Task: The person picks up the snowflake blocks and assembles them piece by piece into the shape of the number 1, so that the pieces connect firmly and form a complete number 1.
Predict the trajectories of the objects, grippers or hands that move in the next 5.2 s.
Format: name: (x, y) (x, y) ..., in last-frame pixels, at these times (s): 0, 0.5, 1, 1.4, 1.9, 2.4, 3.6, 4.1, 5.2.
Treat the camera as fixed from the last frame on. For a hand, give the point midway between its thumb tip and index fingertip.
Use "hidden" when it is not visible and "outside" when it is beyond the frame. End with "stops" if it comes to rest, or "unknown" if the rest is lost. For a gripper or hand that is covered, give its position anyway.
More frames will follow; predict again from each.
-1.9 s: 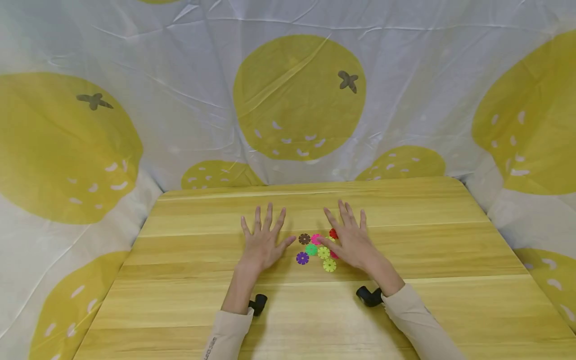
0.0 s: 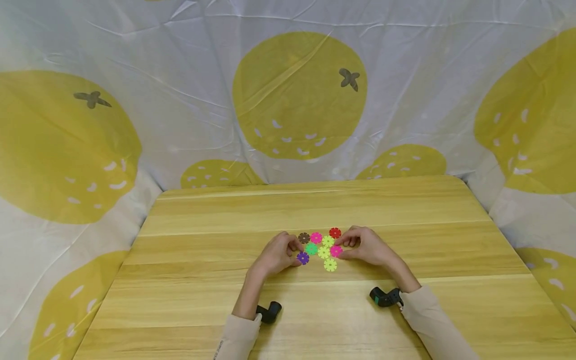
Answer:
yellow snowflake block: (324, 253) (324, 253) (324, 253) (324, 254) (323, 252) (313, 243) (310, 240) (308, 237) (298, 232)
yellow snowflake block: (330, 264) (330, 264) (330, 264) (333, 263) (332, 259) (327, 247) (319, 240) (317, 237) (307, 235)
left hand: (296, 259) (305, 254) (318, 255) (318, 256) (318, 250) (310, 243) (306, 241) (304, 238) (295, 233)
right hand: (332, 253) (328, 256) (326, 266) (329, 264) (331, 257) (322, 244) (316, 238) (313, 236) (323, 237)

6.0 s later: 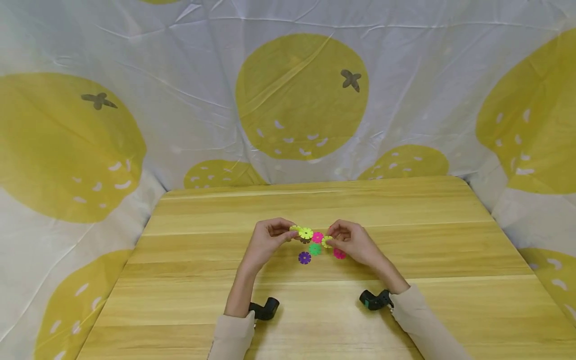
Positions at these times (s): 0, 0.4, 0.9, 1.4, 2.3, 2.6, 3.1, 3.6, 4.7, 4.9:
yellow snowflake block: (296, 230) (296, 229) (297, 230) (297, 232) (297, 233) (294, 233) (295, 233) (291, 237) (280, 236) (279, 236)
yellow snowflake block: (306, 233) (306, 232) (306, 233) (309, 234) (308, 235) (305, 235) (305, 234) (300, 237) (289, 236) (288, 236)
yellow snowflake block: (327, 241) (321, 234) (318, 234) (317, 233) (315, 232) (313, 232) (314, 232) (309, 237) (297, 236) (297, 236)
left hand: (291, 232) (292, 231) (293, 231) (299, 233) (302, 235) (297, 234) (299, 233) (307, 237) (294, 237) (293, 238)
right hand: (321, 240) (317, 234) (314, 236) (312, 234) (312, 233) (309, 232) (310, 232) (306, 235) (309, 251) (310, 252)

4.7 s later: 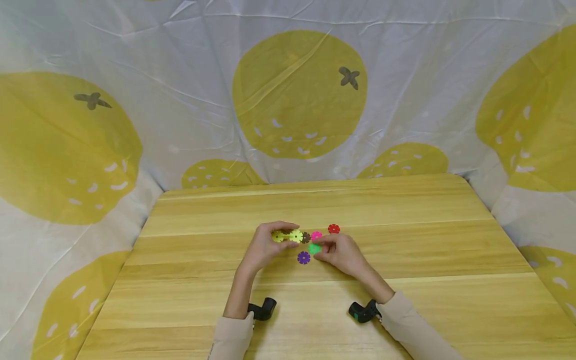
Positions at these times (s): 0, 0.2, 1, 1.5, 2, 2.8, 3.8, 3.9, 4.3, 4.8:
yellow snowflake block: (287, 236) (286, 236) (288, 237) (291, 238) (292, 238) (293, 240) (284, 239) (282, 238) (275, 237) (275, 238)
yellow snowflake block: (296, 236) (295, 236) (297, 237) (300, 238) (302, 239) (302, 243) (292, 240) (290, 238) (284, 237) (284, 237)
green snowflake block: (314, 249) (316, 250) (316, 245) (313, 237) (311, 239) (310, 244) (302, 238) (300, 237) (293, 235) (293, 236)
right hand: (307, 251) (309, 252) (309, 244) (308, 236) (307, 238) (306, 242) (315, 232) (317, 234) (314, 236) (313, 241)

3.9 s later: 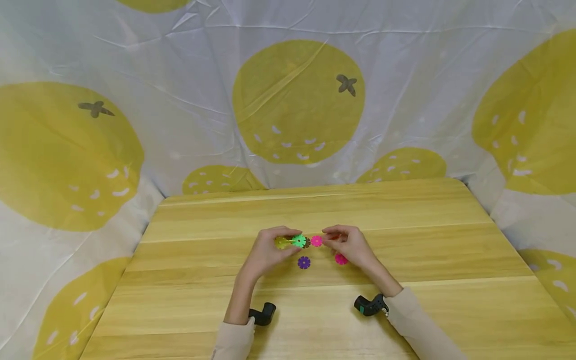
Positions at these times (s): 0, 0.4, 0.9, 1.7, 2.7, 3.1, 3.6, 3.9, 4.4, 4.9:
yellow snowflake block: (290, 242) (284, 241) (284, 241) (286, 244) (288, 245) (286, 245) (288, 243) (285, 242) (270, 242) (269, 243)
green snowflake block: (300, 241) (293, 239) (293, 240) (296, 243) (298, 246) (295, 246) (296, 242) (292, 240) (278, 241) (276, 242)
pink snowflake block: (317, 241) (316, 240) (318, 243) (308, 243) (305, 244) (304, 243) (305, 241) (302, 239) (287, 240) (285, 241)
left hand: (296, 243) (291, 240) (289, 242) (292, 245) (294, 247) (292, 247) (301, 242) (298, 241) (285, 241) (282, 243)
right hand: (317, 238) (314, 240) (313, 245) (303, 242) (301, 245) (299, 244) (302, 238) (303, 235) (304, 238) (298, 243)

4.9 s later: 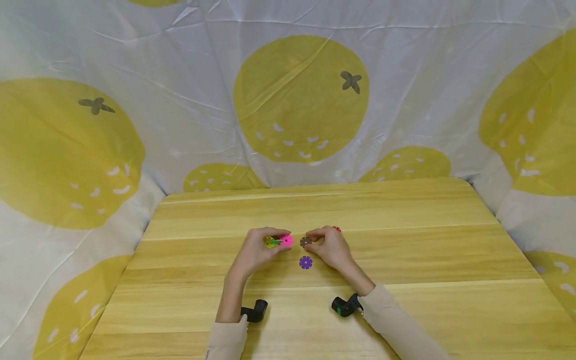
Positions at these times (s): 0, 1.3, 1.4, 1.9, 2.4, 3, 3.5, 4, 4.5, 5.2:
green snowflake block: (277, 241) (280, 244) (282, 244) (283, 244) (284, 244) (289, 243) (285, 243) (279, 243) stops
pink snowflake block: (286, 241) (290, 243) (291, 244) (293, 244) (295, 245) (298, 242) (296, 240) (289, 241) stops
left hand: (284, 243) (287, 245) (288, 246) (291, 246) (294, 246) (298, 243) (300, 242) (294, 243) stops
right hand: (299, 243) (301, 241) (299, 241) (297, 242) (298, 244) (302, 238) (307, 234) (333, 225) (330, 231) (328, 234)

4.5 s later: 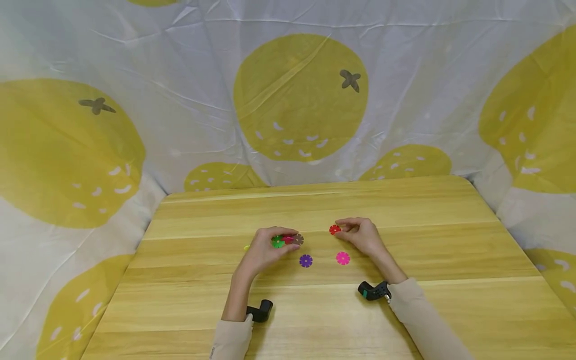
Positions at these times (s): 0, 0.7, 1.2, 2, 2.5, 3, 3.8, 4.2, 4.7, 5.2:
red snowflake block: (335, 230) (336, 233) (326, 237) (309, 242) (309, 241) (311, 238) (306, 239) stops
right hand: (330, 230) (329, 233) (319, 237) (306, 240) (304, 240) (306, 235) (319, 234) (338, 251) (336, 261) (334, 256)

